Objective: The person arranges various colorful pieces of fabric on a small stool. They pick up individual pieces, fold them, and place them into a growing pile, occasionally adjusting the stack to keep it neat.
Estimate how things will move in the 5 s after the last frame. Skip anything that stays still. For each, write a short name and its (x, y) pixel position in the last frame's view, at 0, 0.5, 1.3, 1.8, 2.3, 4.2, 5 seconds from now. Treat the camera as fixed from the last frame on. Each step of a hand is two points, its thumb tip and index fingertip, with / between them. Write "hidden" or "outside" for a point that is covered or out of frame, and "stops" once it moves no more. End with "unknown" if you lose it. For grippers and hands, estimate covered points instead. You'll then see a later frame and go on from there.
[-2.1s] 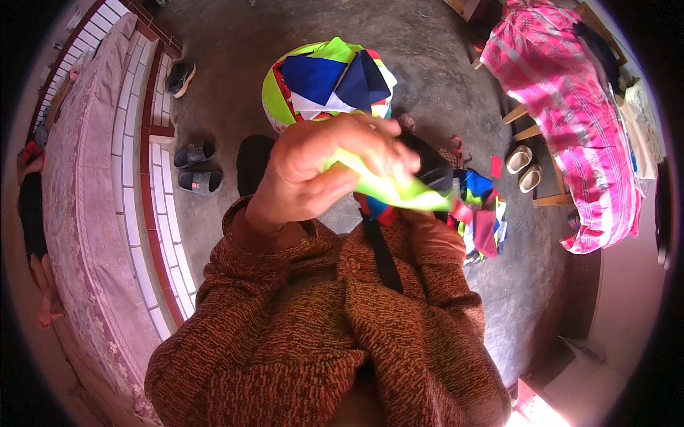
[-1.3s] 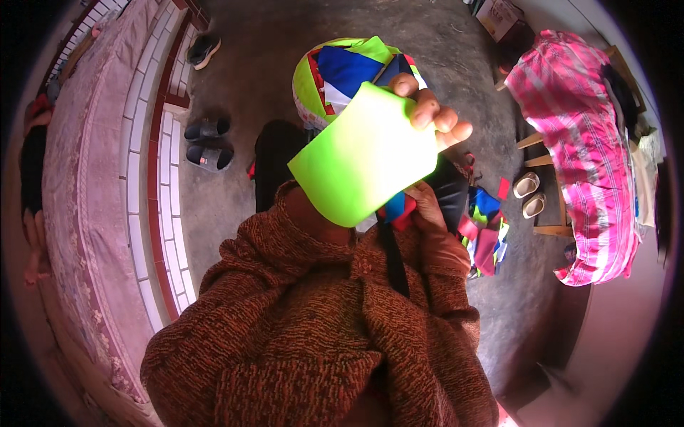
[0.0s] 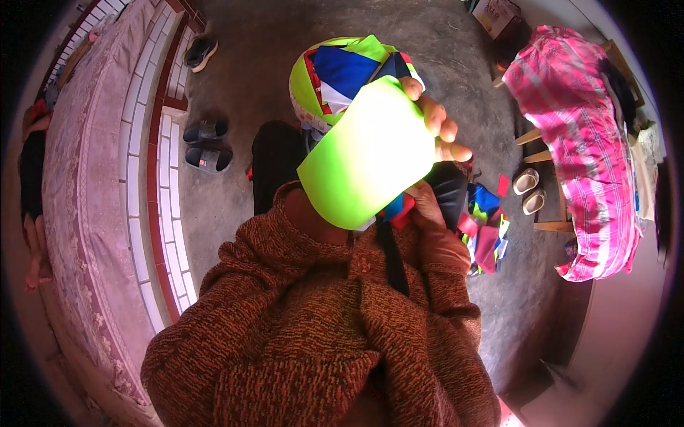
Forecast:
neon green fabric piece: (369, 153) (372, 148) (365, 146) (350, 149) (343, 150) (357, 154) (353, 154)
bright blue fabric triangle: (393, 207) (394, 211) (393, 208) (394, 208) (393, 206) (394, 202) (393, 188)
left hand: (380, 99)/(414, 93) (369, 100)/(418, 71) (362, 92)/(407, 64) (371, 95)/(404, 84) (364, 97)/(390, 107) (382, 110)/(410, 112) (373, 128)/(379, 133)

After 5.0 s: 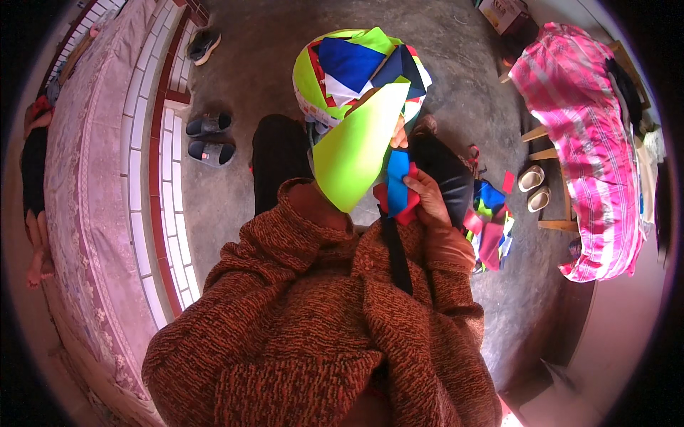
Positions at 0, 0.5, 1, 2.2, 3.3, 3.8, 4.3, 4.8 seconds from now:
neon green fabric piece: (358, 147) (364, 134) (377, 89) (370, 85) stops
bright blue fabric triangle: (398, 183) (396, 182) (396, 182) (408, 172) (408, 166) (399, 162) (398, 154) (398, 151)
left hand: (379, 121)/(384, 127) (393, 97)/(391, 95) (342, 67)/(336, 67) (393, 167)/(392, 156) (395, 165)/(406, 163) (392, 148)/(396, 141) (386, 141)/(393, 129) (386, 138)/(396, 125)
right hand: (406, 177)/(400, 171) (406, 177)/(399, 173) (405, 179)/(400, 175) (420, 172)/(413, 162) (423, 177)/(416, 164) (422, 175)/(414, 164) (420, 175)/(417, 165) (417, 177)/(418, 169)

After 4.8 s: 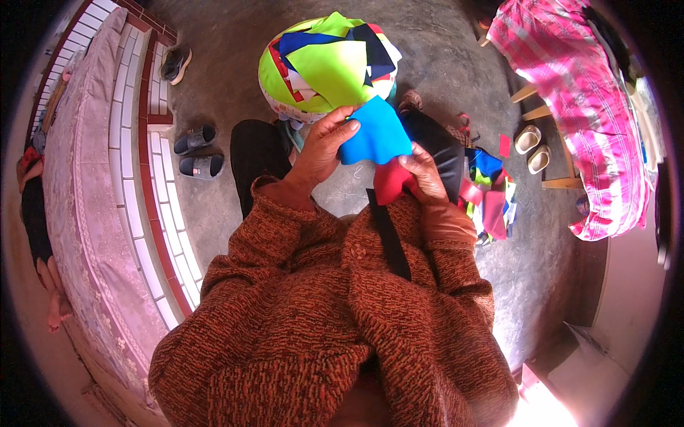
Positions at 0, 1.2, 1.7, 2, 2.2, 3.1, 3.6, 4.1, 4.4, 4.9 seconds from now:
bright blue fabric triangle: (375, 133) (372, 138) (364, 145) (360, 146) (360, 146) (364, 151) (350, 191) stops
left hand: (357, 122)/(367, 107) (358, 127)/(366, 115) (356, 134)/(361, 124) (353, 133)/(359, 123) (353, 133)/(358, 123) (360, 136)/(365, 127) (369, 150)/(374, 143) (372, 154)/(376, 152) (362, 148)/(366, 145) (347, 155)/(348, 153)
right hand: (401, 157)/(401, 148) (397, 154)/(395, 150) (397, 154)/(392, 151) stops

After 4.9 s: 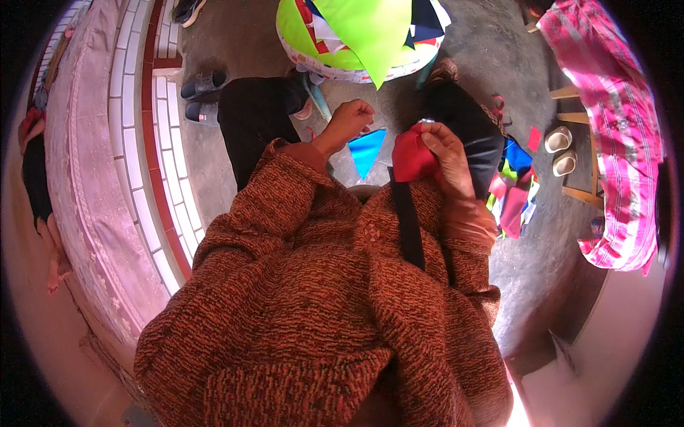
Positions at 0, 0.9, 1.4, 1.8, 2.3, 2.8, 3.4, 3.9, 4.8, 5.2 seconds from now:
bright blue fabric triangle: (366, 151) (366, 151) hidden hidden hidden (370, 158) (369, 145) (387, 145) (392, 153) (378, 137)
larger red fabric piece: (414, 156) (395, 121) hidden hidden hidden (396, 107) (397, 90) (460, 127) (479, 169) (481, 151)
smaller red fabric piece: hidden (378, 116) hidden hidden hidden hidden hidden hidden (412, 119) (398, 100)
left hand: (371, 118)/(372, 115) (356, 140)/(354, 137) (357, 144)/(354, 138) (350, 159)/(347, 153) (342, 170)/(340, 163) (377, 140)/(375, 135) (387, 116)/(390, 103) (406, 121)/(410, 104) (415, 114)/(419, 102) (398, 103)/(397, 72)
right hand: (425, 135)/(422, 129) (415, 136)/(412, 130) (410, 141)/(408, 138) (403, 144)/(399, 142) (402, 142)/(395, 147) (407, 136)/(401, 134) (413, 122)/(427, 102) (436, 117)/(428, 104) (440, 121)/(431, 104) (440, 119)/(435, 99)

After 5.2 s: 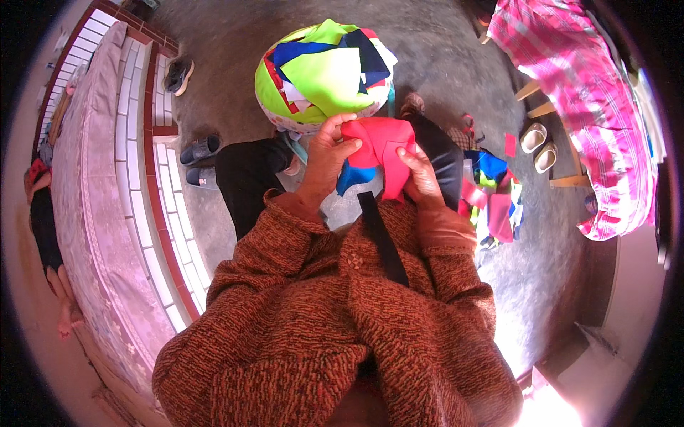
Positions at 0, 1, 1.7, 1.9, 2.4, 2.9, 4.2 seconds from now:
bright blue fabric triangle: (354, 177) (341, 76) (341, 76) (342, 77) (326, 39) (358, 70) (358, 70)
larger red fabric piece: (394, 155) (393, 160) (391, 164) (391, 163) (392, 162) (391, 161) (377, 151)
smaller red fabric piece: (360, 141) (336, 39) stops
left hand: (361, 143)/(356, 117) (297, 89)/(281, 78) (319, 76)/(301, 68) (322, 77)/(310, 72) (310, 47)/(306, 44) (341, 119)/(338, 111) (367, 143)/(363, 136)

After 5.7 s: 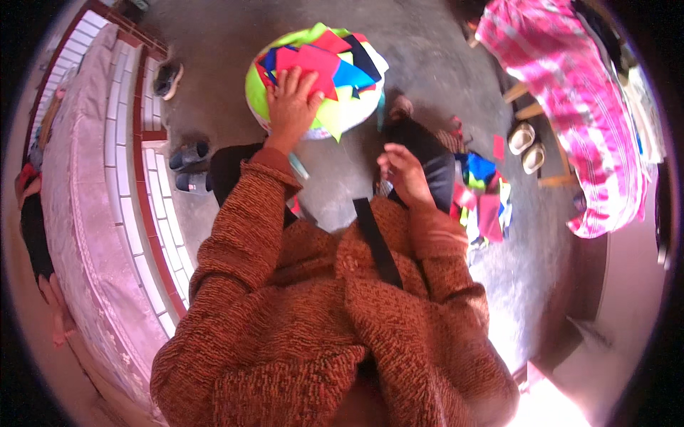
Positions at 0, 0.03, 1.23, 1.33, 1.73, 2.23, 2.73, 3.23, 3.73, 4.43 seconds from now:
maroon fabric strip: (489, 216) (489, 216) (489, 216) (489, 216) (489, 216) (488, 212) (486, 206) (514, 205) (371, 141) (342, 147)
left hand: (321, 94)/(314, 73) (320, 94)/(314, 73) (314, 93)/(309, 71) (313, 93)/(308, 71) (308, 93)/(305, 71) (310, 92)/(306, 71) (314, 96)/(309, 74) (317, 98)/(307, 75) (359, 172)/(322, 108) (310, 124)/(311, 123)
right hand: (393, 155)/(387, 148) (393, 155)/(387, 148) (441, 210)/(442, 201) (468, 207)/(473, 201) (481, 222)/(492, 219) (499, 223)/(505, 221) (481, 227)/(494, 222) (523, 211)/(522, 210) (435, 136)/(418, 123) (393, 165)/(384, 160)

